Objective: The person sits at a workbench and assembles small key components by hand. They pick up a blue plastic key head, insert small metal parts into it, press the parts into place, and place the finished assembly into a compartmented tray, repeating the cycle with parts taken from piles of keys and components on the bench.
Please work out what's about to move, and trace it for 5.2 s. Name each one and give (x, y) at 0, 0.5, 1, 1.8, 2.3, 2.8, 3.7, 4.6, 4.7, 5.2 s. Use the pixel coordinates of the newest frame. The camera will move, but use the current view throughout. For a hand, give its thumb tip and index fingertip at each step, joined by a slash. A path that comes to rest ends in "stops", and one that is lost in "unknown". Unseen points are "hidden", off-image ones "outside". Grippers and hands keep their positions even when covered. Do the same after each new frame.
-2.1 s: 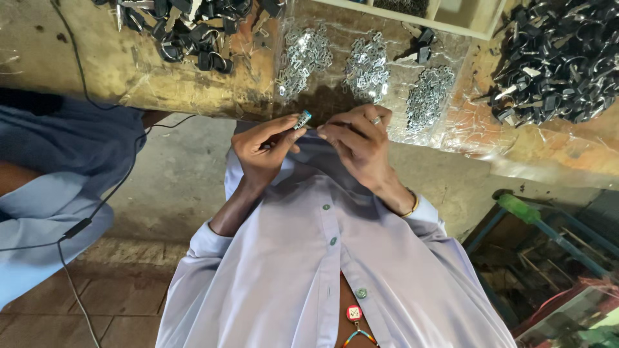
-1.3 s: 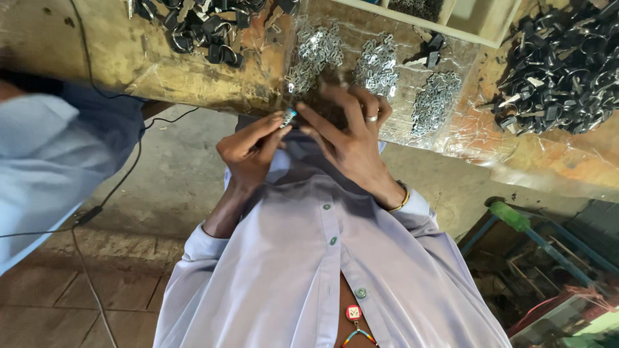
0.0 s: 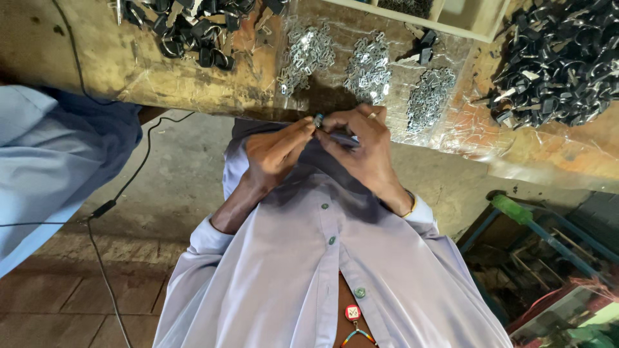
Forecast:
blue-capped lock cylinder: (317, 121) (355, 143) (378, 137) (385, 130) (400, 142) hidden hidden hidden hidden hidden
black-headed keys on a ring: (421, 47) (421, 47) (421, 47) (387, 123) (370, 132) hidden hidden hidden hidden hidden
left hand: (306, 136)/(309, 125) (348, 148)/(357, 135) (364, 139)/(382, 127) (378, 132)/(389, 118) (389, 148)/(387, 129) (371, 109)/(360, 82) outside outside outside outside
right hand: (323, 138)/(330, 121) (398, 227)/(396, 222) (501, 262)/(458, 265) (424, 129)/(432, 113) (422, 148)/(416, 137) outside outside outside outside (603, 27)/(616, 42)

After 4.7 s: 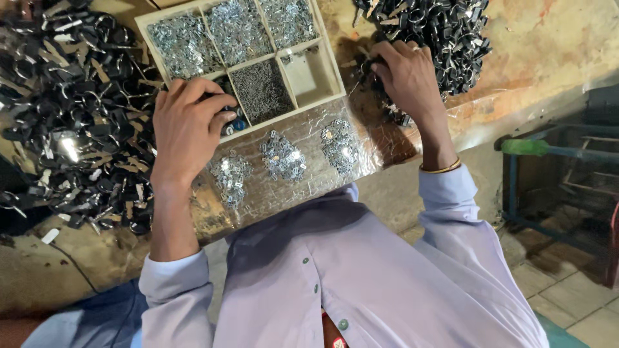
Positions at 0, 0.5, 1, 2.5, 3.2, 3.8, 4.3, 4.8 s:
blue-capped lock cylinder: hidden (240, 93) (256, 111) (234, 106) stops
left hand: (233, 115)/(231, 106) (244, 101)/(239, 86) (254, 115)/(249, 101) (235, 111)/(225, 100) (238, 109)/(226, 98) (234, 108)/(226, 99) (241, 111)/(230, 100) (240, 109)/(230, 99)
right hand: (374, 65)/(376, 53) (355, 108)/(369, 111) (309, 126)/(308, 120) (243, 102)/(234, 98) (242, 97)/(237, 90) (256, 77)/(254, 74) (245, 100)/(239, 94) (242, 100)/(234, 95)

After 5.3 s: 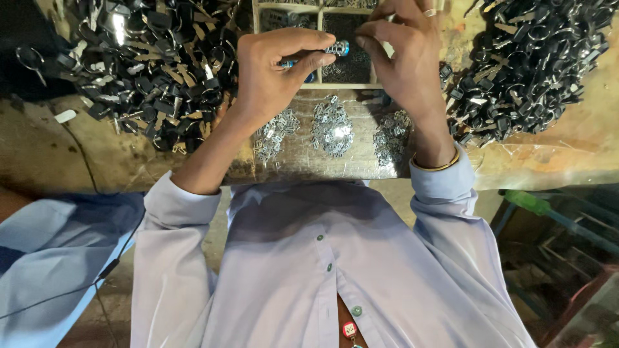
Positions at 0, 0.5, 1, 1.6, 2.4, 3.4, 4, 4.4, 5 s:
left hand: (330, 56)/(329, 36) (331, 59)/(329, 46) (328, 61)/(324, 48) (327, 60)/(321, 49) (326, 61)/(323, 48) (329, 60)/(324, 50) stops
right hand: (365, 38)/(365, 36) (347, 52)/(343, 41) (339, 52)/(336, 41) (339, 50)/(337, 42) (346, 54)/(341, 45) (366, 43)/(368, 37) (345, 56)/(339, 47) (354, 40)/(349, 37) (345, 50)/(337, 43)

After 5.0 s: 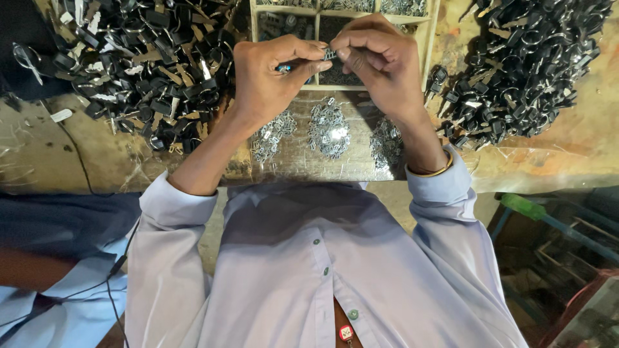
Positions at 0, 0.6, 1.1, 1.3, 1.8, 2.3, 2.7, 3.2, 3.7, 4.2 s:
blue-capped lock cylinder: (330, 54) (333, 56) (318, 146) (313, 183) (305, 191) (301, 189) (299, 190) (297, 191) (263, 199) (278, 196)
left hand: (325, 61)/(318, 53) (327, 63)/(319, 54) (313, 153)/(305, 145) (311, 192)/(301, 184) (303, 196)/(297, 187) (299, 196)/(292, 188) (297, 197)/(291, 188) (291, 200)/(287, 193) (263, 205)/(255, 200) (275, 204)/(269, 199)
right hand: (343, 49)/(335, 41) (381, 113)/(387, 106) (367, 166)/(379, 157) (356, 196)/(368, 172) (366, 199)/(359, 191) (332, 187)/(329, 183) (318, 193)/(309, 187) (303, 198)/(303, 195) (296, 202)/(285, 198) (284, 201)/(287, 195)

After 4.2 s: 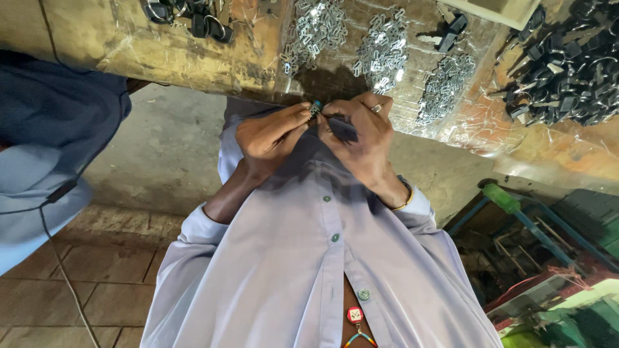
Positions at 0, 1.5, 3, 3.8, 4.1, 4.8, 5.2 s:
blue-capped lock cylinder: (315, 109) (328, 110) (330, 111) (320, 113) (287, 106) (336, 108) (340, 107)
left hand: (306, 120)/(304, 110) (323, 119)/(316, 109) (322, 118)/(320, 108) (312, 121)/(308, 110) (287, 117)/(277, 104) (330, 119)/(326, 101) (324, 118)/(330, 107)
right hand: (323, 117)/(331, 109) (362, 127)/(366, 123) (358, 134)/(365, 132) (330, 127)/(324, 109) (326, 111)/(337, 84) (350, 121)/(357, 115) (343, 124)/(352, 115)

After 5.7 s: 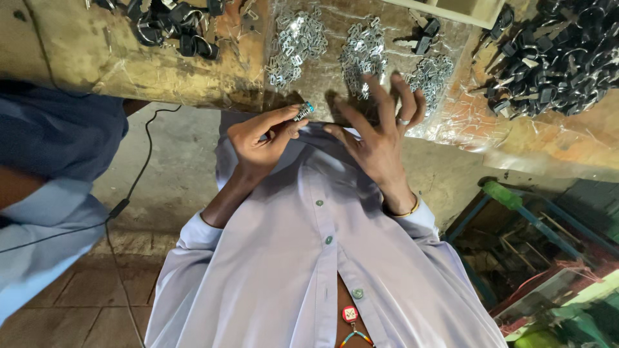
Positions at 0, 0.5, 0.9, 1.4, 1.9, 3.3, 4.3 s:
blue-capped lock cylinder: (304, 112) (308, 111) (312, 111) (317, 134) (326, 136) (327, 128) hidden
black-headed keys on a ring: (423, 35) (423, 35) (423, 35) (423, 35) (423, 35) (345, 128) hidden
left hand: (297, 122)/(292, 107) (301, 122)/(298, 107) (301, 122)/(300, 110) (314, 146)/(312, 126) (317, 135)/(283, 136) (316, 129)/(282, 132) (313, 115)/(295, 103)
right hand: (328, 130)/(340, 109) (331, 127)/(329, 122) (316, 124)/(329, 109) (326, 144)/(328, 124) (408, 66)/(417, 45) (366, 135)/(370, 130) outside

